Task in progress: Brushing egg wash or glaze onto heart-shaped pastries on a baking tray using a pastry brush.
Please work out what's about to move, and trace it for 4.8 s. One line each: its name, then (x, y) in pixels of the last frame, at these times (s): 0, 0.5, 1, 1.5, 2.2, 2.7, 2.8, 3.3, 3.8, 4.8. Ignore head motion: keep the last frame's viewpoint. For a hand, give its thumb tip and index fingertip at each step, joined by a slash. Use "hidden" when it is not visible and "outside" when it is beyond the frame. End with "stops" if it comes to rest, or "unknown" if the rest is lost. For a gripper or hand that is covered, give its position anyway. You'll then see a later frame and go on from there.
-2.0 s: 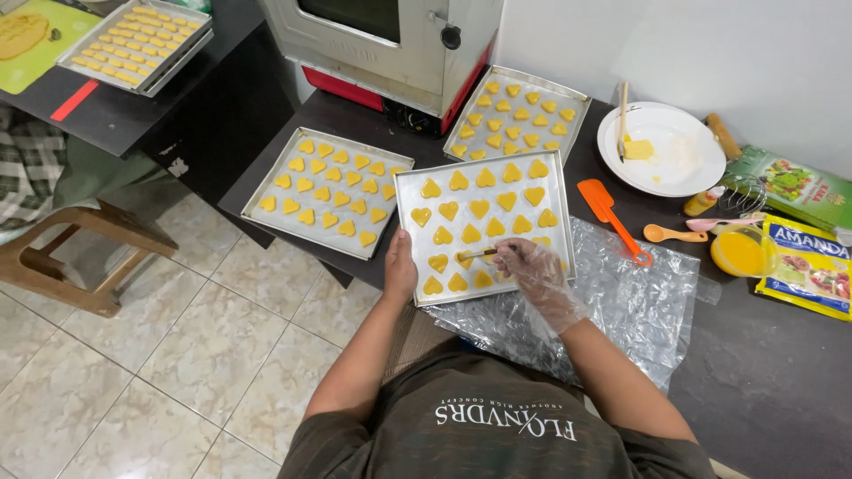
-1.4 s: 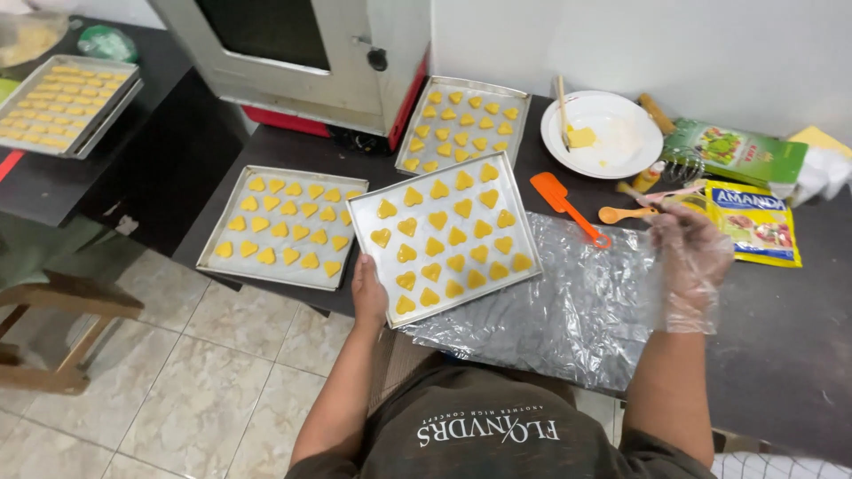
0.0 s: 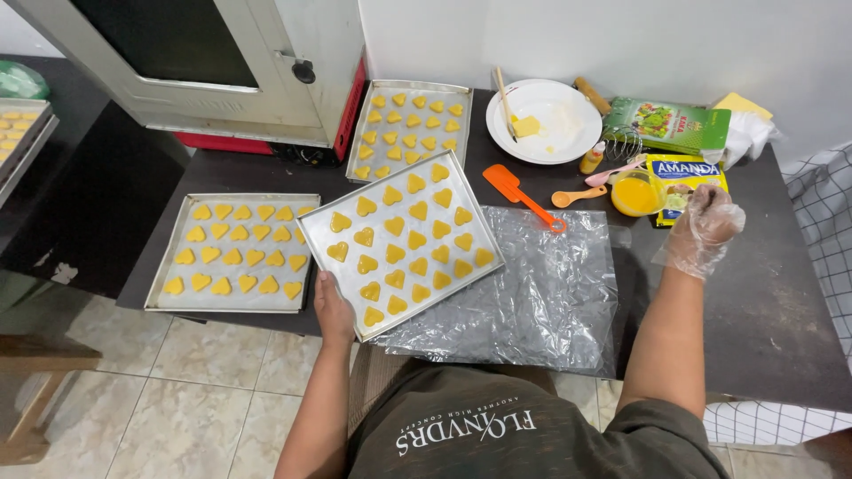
small thin pastry brush: (679, 197) (609, 198) (422, 293) (423, 296) (420, 294) (443, 278) (442, 277) (447, 282) (451, 273) (443, 285)
right hand: (708, 183)/(703, 194) (635, 214)/(629, 205) (445, 304)/(433, 303) (448, 306)/(429, 303) (443, 301)/(428, 296) (457, 289)/(448, 284) (458, 288)/(448, 282) (467, 294)/(458, 290) (467, 286)/(454, 280) (465, 296)/(453, 292)

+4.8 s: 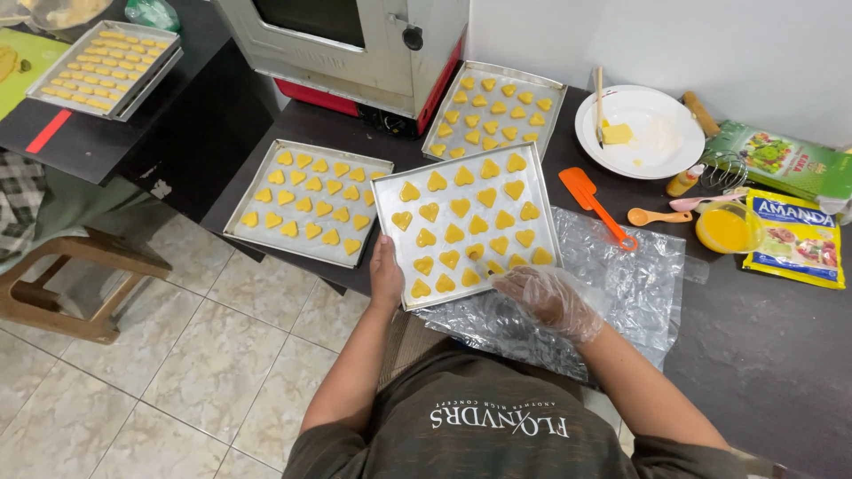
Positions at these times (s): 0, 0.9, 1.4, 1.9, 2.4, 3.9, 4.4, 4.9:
small thin pastry brush: (493, 273) (525, 266) (518, 260) (628, 247) (765, 230) (730, 217) (542, 256) (541, 258)
right hand: (512, 288)/(501, 281) (542, 287)/(531, 278) (534, 280)/(520, 272) (590, 258)/(581, 253) (792, 219)/(784, 229) (741, 231)/(741, 228) (563, 281)/(548, 267) (564, 282)/(546, 268)

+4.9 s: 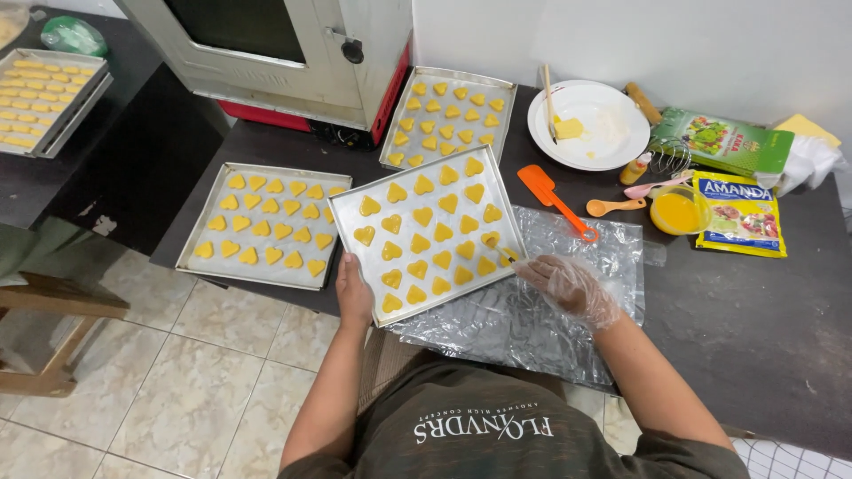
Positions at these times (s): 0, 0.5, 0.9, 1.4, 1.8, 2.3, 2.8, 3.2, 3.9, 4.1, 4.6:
small thin pastry brush: (513, 259) (526, 254) (518, 263) (507, 259) (495, 275) (418, 312) (430, 307) (417, 309) (439, 298) (442, 301) (638, 198)
right hand: (537, 281)/(518, 268) (534, 269)/(525, 260) (532, 277)/(519, 271) (519, 274)/(510, 268) (516, 297)/(503, 289) (447, 328)/(424, 318) (464, 324)/(443, 313) (448, 329)/(427, 318) (465, 325)/(445, 313) (468, 322)/(448, 310) (648, 213)/(650, 209)

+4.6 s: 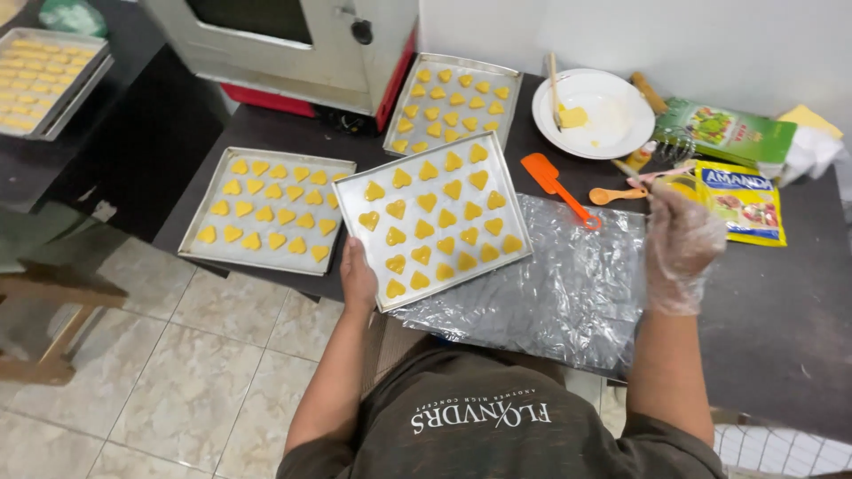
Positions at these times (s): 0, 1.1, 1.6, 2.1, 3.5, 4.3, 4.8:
small thin pastry brush: (642, 182) (732, 208) (736, 200) (742, 210) (446, 274) (454, 280) (456, 276)
right hand: (652, 198)/(653, 194) (754, 207)/(744, 209) (749, 200)/(746, 200) (748, 213)/(752, 213) (480, 272)/(457, 272) (484, 286)/(463, 277) (487, 286)/(469, 276)

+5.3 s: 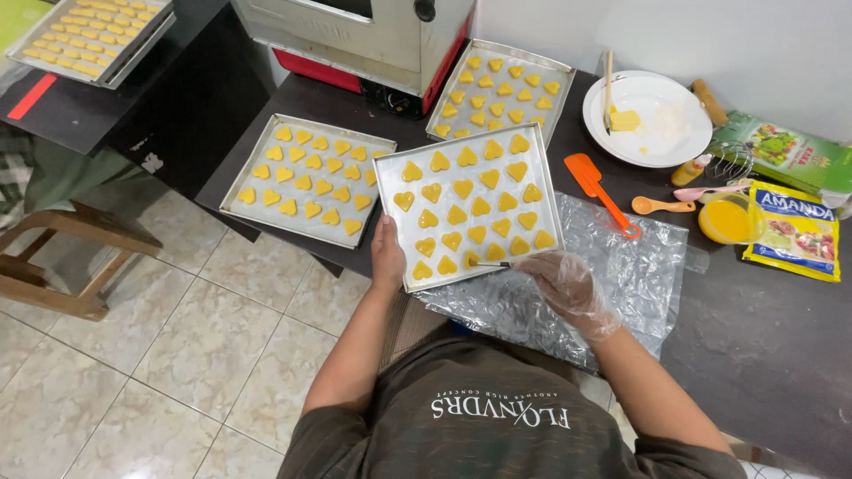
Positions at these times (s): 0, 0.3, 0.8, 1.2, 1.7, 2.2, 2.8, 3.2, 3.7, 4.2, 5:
small thin pastry brush: (503, 263) (502, 260) (498, 247) (504, 254) (517, 259) (710, 209) (762, 235) (756, 236) (775, 245) (782, 232) (589, 229)
right hand: (534, 275)/(518, 267) (532, 264)/(513, 264) (526, 247)/(509, 249) (527, 261)/(516, 256) (549, 270)/(532, 264) (737, 223)/(745, 223) (776, 235)/(779, 239) (763, 235)/(762, 236) (783, 241)/(787, 250) (802, 229)/(800, 237) (618, 242)/(615, 241)

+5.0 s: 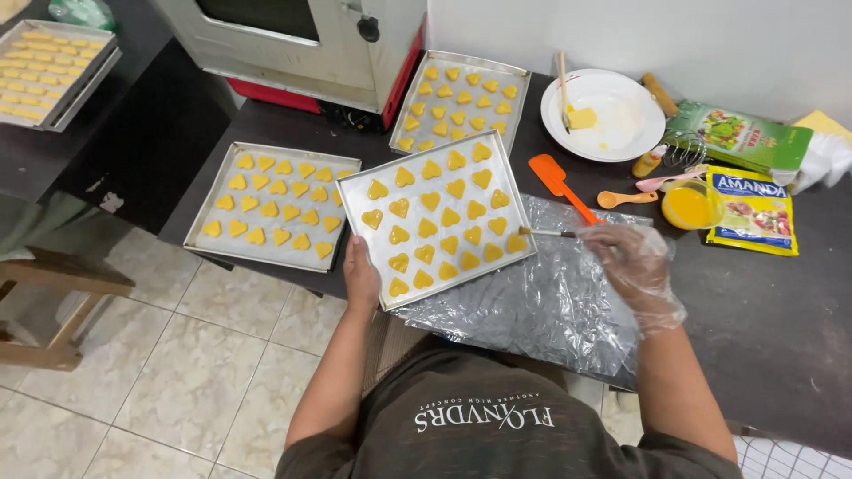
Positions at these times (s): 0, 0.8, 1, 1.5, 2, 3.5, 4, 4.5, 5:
small thin pastry brush: (559, 233) (495, 255) (494, 247) (503, 252) (526, 250) (532, 256) (548, 242) (549, 228) (551, 243)
right hand: (589, 243)/(585, 243) (505, 250)/(505, 249) (506, 241)/(506, 245) (518, 251)/(515, 251) (543, 252)/(539, 253) (547, 258)/(542, 256) (566, 240)/(559, 243) (567, 226)/(559, 228) (567, 245)/(561, 244)

